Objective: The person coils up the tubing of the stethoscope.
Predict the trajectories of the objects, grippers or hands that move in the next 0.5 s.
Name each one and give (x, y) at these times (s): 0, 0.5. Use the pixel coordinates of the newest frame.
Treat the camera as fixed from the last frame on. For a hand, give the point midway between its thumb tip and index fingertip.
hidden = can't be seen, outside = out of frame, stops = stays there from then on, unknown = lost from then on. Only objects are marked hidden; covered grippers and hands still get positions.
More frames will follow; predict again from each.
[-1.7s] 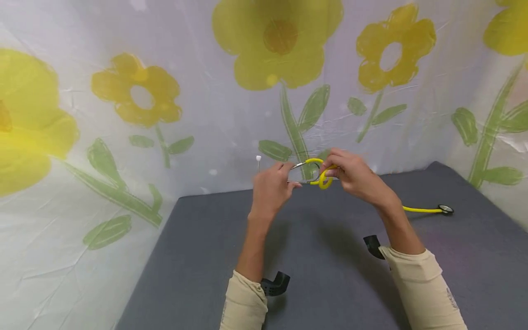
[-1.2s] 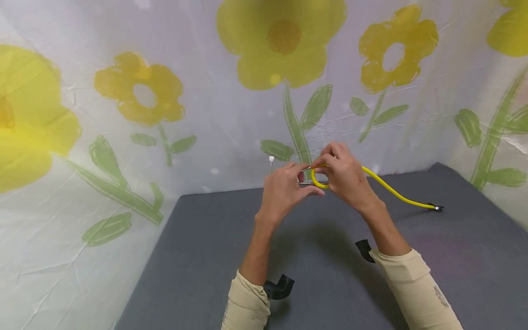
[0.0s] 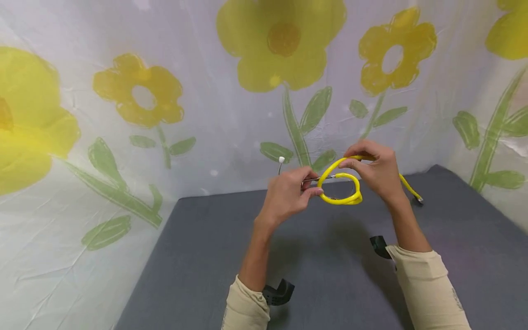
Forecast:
yellow stethoscope: (340, 183) (332, 173)
left hand: (315, 187) (306, 173)
right hand: (337, 162) (321, 170)

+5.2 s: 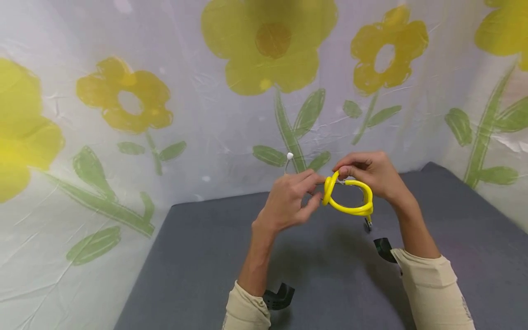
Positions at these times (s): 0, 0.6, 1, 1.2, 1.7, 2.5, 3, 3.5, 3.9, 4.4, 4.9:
yellow stethoscope: (340, 194) (340, 191) (332, 178) (329, 175) (313, 166) (303, 164) (306, 168) (318, 174) (329, 180) (326, 176) (337, 189)
left hand: (319, 189) (317, 192) (310, 181) (307, 176) (292, 166) (283, 162) (289, 170) (300, 179) (308, 186) (304, 185) (319, 196)
right hand: (331, 173) (328, 173) (320, 175) (315, 181) (306, 198) (315, 213) (317, 191) (329, 171) (337, 159) (347, 148) (361, 141)

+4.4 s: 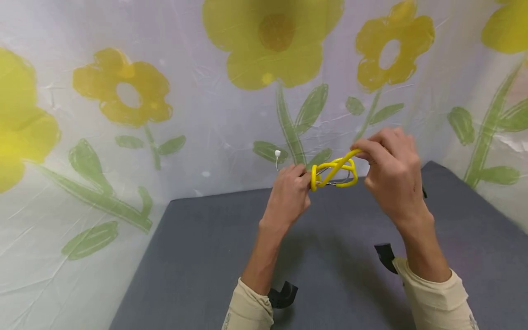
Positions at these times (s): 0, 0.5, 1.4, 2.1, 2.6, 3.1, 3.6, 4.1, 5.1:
yellow stethoscope: (328, 174) (340, 187) (331, 173) (311, 160) (314, 166) (324, 184) (336, 191) (339, 181) (305, 159)
left hand: (305, 183) (321, 194) (312, 176) (293, 165) (288, 173) (305, 190) (313, 195) (318, 184) (284, 170)
right hand: (351, 146) (366, 138) (339, 167) (318, 194) (322, 203) (325, 181) (335, 172) (340, 168) (323, 194)

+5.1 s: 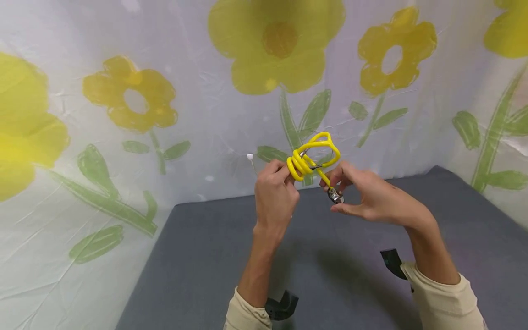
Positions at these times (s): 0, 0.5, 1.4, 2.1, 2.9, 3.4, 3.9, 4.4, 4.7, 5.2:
yellow stethoscope: (309, 162) (311, 167) (326, 172) (325, 170) (313, 162) (323, 168) (328, 171) (326, 174) stops
left hand: (287, 174) (292, 176) (302, 176) (303, 180) (296, 174) (302, 175) (309, 177) (304, 186) (300, 186) (299, 184)
right hand: (327, 198) (329, 169) (334, 162) (340, 162) (325, 164) (339, 157) (342, 159) (336, 167) stops

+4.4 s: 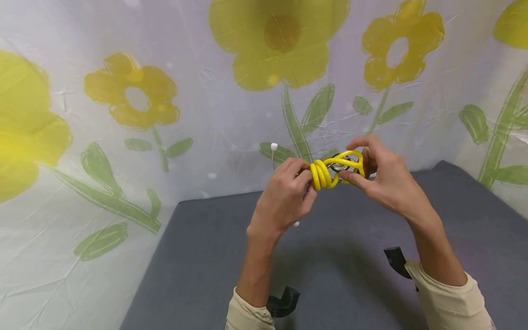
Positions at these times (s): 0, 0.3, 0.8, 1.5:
yellow stethoscope: (329, 171) (327, 172) (326, 171) (328, 238)
left hand: (307, 183) (303, 183) (302, 182) (306, 230)

